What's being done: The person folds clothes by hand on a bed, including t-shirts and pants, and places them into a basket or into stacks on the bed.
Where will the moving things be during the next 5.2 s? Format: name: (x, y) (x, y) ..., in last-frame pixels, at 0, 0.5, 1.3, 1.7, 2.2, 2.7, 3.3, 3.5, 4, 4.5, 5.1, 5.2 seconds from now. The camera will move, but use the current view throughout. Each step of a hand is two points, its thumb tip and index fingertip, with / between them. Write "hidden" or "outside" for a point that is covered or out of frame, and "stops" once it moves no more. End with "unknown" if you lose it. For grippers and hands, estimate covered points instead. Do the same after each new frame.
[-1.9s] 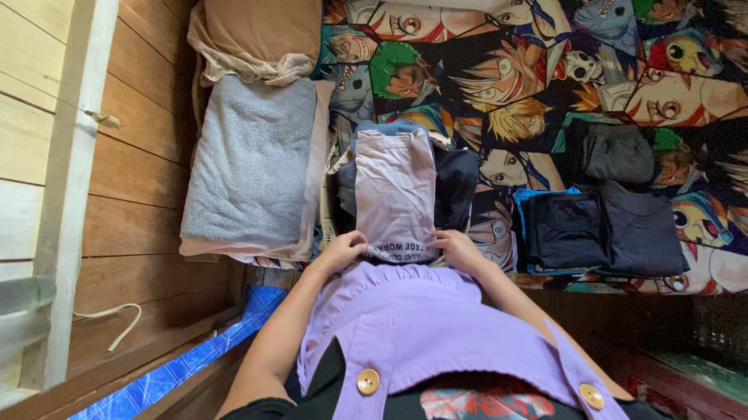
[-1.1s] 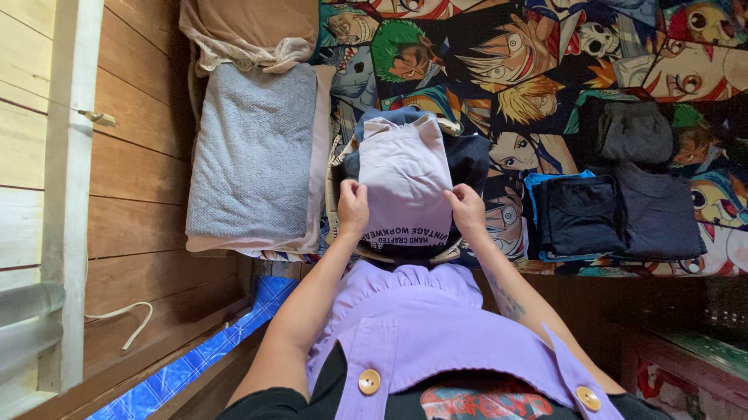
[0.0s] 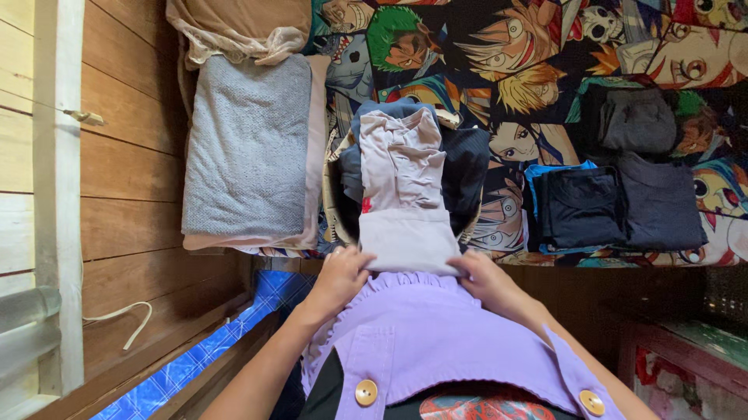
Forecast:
light grey printed t-shirt: (404, 196) (412, 168) (404, 163) (393, 164) (413, 168) (408, 173) (489, 201) (584, 225) (661, 172) (602, 186) (618, 199) (601, 201)
blue polo shirt: (395, 107) (395, 107) (395, 107) (395, 107) (395, 107) (395, 107) (395, 107) (395, 107) (395, 107) (395, 107) (395, 107) (406, 148)
left hand: (368, 272)/(374, 257) (355, 150)/(363, 149) (367, 177)/(352, 174) (375, 136)/(373, 131) (432, 222)/(439, 206) (359, 176)/(355, 179) (426, 179)/(430, 156) (507, 214)/(510, 193) (594, 205)/(589, 175) (555, 222)/(541, 209) (521, 212)/(520, 200) (447, 194)/(437, 189)
right hand: (461, 282)/(449, 263) (466, 144)/(454, 146) (431, 189)/(432, 197) (418, 187)/(414, 196) (437, 181)/(421, 186) (426, 207)/(420, 194) (519, 215)/(509, 196) (608, 245)/(591, 226) (678, 207)/(670, 190) (622, 218)/(621, 216) (583, 225)/(599, 206) (545, 217)/(555, 197)

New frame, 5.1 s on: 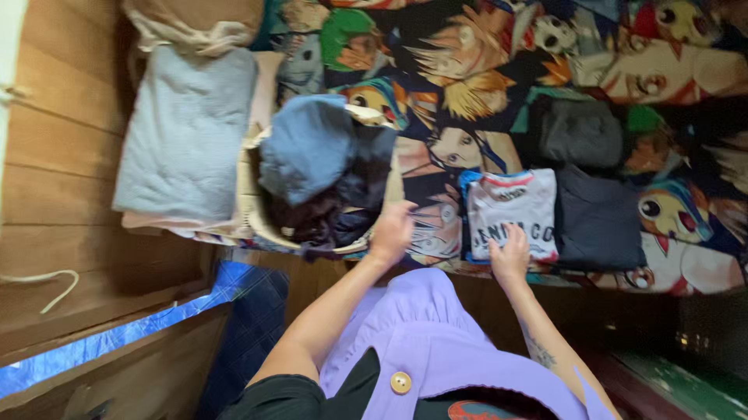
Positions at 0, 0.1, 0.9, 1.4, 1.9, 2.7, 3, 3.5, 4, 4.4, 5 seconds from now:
blue polo shirt: (309, 146) (304, 145) (310, 169) (279, 144) (233, 0) (331, 164) (328, 172) (337, 184) (334, 182) (344, 183) (327, 174)
left hand: (409, 218)/(411, 206) (335, 193)/(324, 186) (292, 232)/(301, 229) (208, 145)/(230, 137) outside (314, 218)/(323, 217) (313, 241)/(321, 235) (324, 279)/(321, 269) (322, 284)/(319, 277) (323, 281)/(326, 276) (305, 265)/(299, 261)
right hand: (490, 242)/(507, 224) (445, 228)/(456, 209) (334, 165)/(336, 171) (302, 109)/(291, 122) outside (350, 205)/(351, 216) (361, 235)/(358, 229) (385, 266)/(374, 254) (393, 260)/(386, 255) (345, 146)/(361, 130) (316, 209)/(319, 202)

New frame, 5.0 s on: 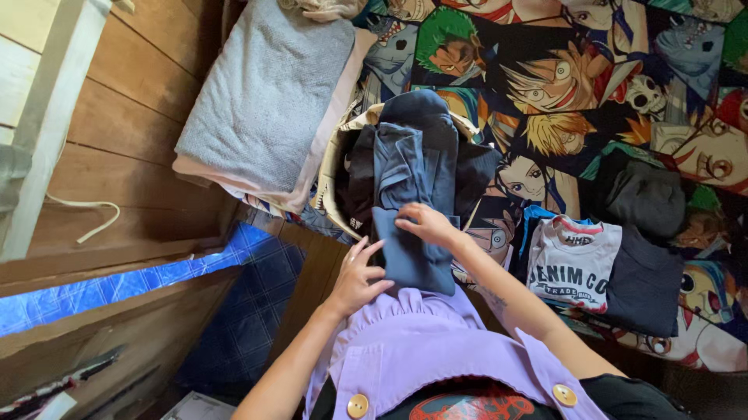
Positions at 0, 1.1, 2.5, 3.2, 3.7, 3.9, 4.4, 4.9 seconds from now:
blue polo shirt: (415, 192) (397, 167) (403, 172) (434, 138) (518, 264) (534, 292) (648, 257) (584, 255)
left hand: (389, 286)/(381, 279) (371, 158)/(353, 141) (368, 167)/(359, 160) (447, 189)/(452, 165) (517, 238)/(509, 205) (522, 282)/(519, 266) (606, 260)/(600, 242) (540, 273)/(532, 252)
right hand: (398, 225)/(399, 218) (435, 191)/(430, 196) (439, 179)/(456, 175) (443, 179)/(427, 179) (514, 262)/(498, 253) (553, 290)/(538, 280) (684, 286)/(679, 262) (600, 304)/(616, 290)

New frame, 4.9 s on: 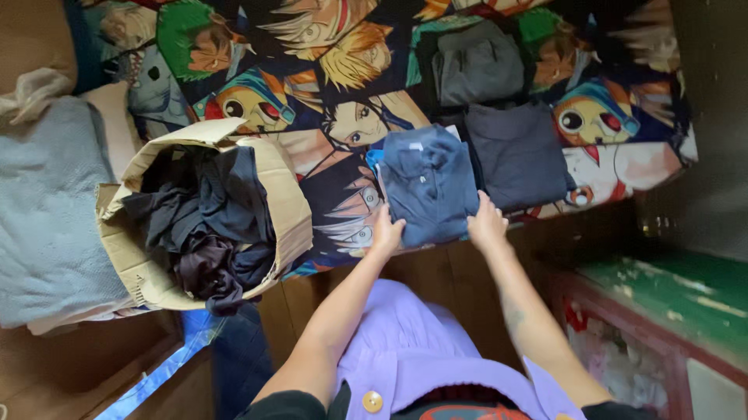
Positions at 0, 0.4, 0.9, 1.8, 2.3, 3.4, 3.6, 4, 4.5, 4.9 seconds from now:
blue polo shirt: (427, 184) (421, 196) (403, 206) stops
black tank top: (175, 213) (175, 213) (175, 213) (38, 237) (25, 220) (124, 261) (98, 224) (86, 203) (92, 211) (226, 224)
left hand: (403, 222)/(388, 205) (391, 234)/(381, 215) (258, 253)/(255, 239) outside outside outside outside outside (56, 302)/(71, 289) (192, 317)/(202, 312)
right hand: (462, 223)/(476, 198) (406, 237)/(417, 200) (326, 250)/(323, 218) (157, 249)/(147, 216) (153, 176)/(150, 183) (79, 237)/(73, 203) (149, 183)/(162, 157) (137, 93)/(131, 89) (279, 157)/(270, 157) (351, 221)/(343, 227)

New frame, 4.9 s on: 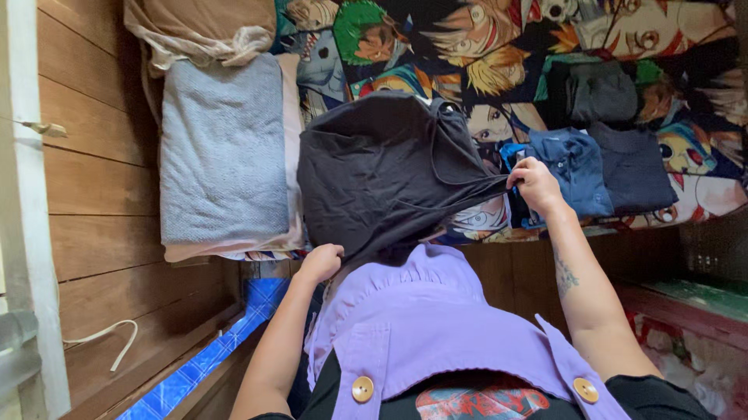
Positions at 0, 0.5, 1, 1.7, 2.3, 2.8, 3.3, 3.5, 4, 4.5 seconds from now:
black tank top: (386, 175) (377, 180) (368, 182) (379, 177) (378, 176) (356, 64) (369, 154) (386, 158) stops
left hand: (336, 260)/(341, 258) (336, 270)/(342, 268) (345, 278)/(349, 283) (285, 171)/(301, 180) (247, 182)/(249, 181) (124, 73)/(116, 63) (253, 221)/(238, 190) (262, 237)/(255, 213) (305, 198)/(300, 179) (288, 189)/(284, 187)
right hand: (521, 182)/(512, 187) (506, 199)/(494, 201) (455, 160)/(459, 150) (526, 130)/(522, 129) (560, 107)/(518, 102) outside (557, 156)/(547, 150) (543, 173)/(533, 168) (420, 158)/(431, 139) (436, 164)/(451, 151)

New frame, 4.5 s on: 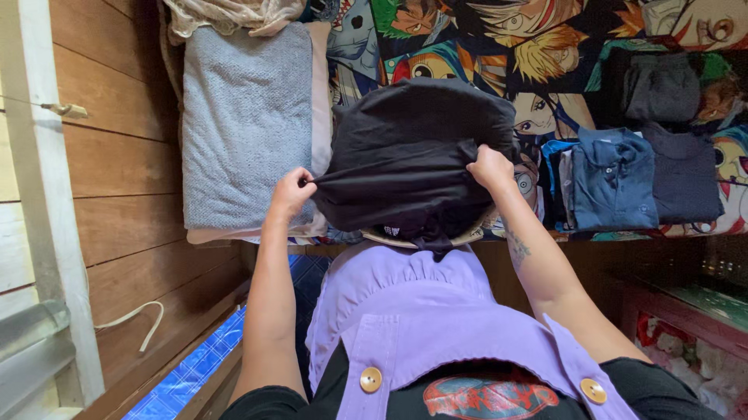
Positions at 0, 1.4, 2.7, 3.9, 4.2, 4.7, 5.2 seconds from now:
black tank top: (411, 157) (422, 159) (400, 172) (439, 166) (443, 167) (440, 172) (456, 169)
left hand: (313, 186)/(309, 183) (350, 128)/(348, 124) (319, 220)/(315, 220) (412, 177)/(413, 163) (361, 188)/(393, 166) (372, 170)/(377, 137) (391, 153)/(398, 132)
right hand: (469, 165)/(486, 151) (448, 74)/(445, 69) (485, 165)/(476, 167) (386, 224)/(391, 222) (392, 230)/(386, 213) (392, 229)/(377, 203) (446, 184)/(437, 170)

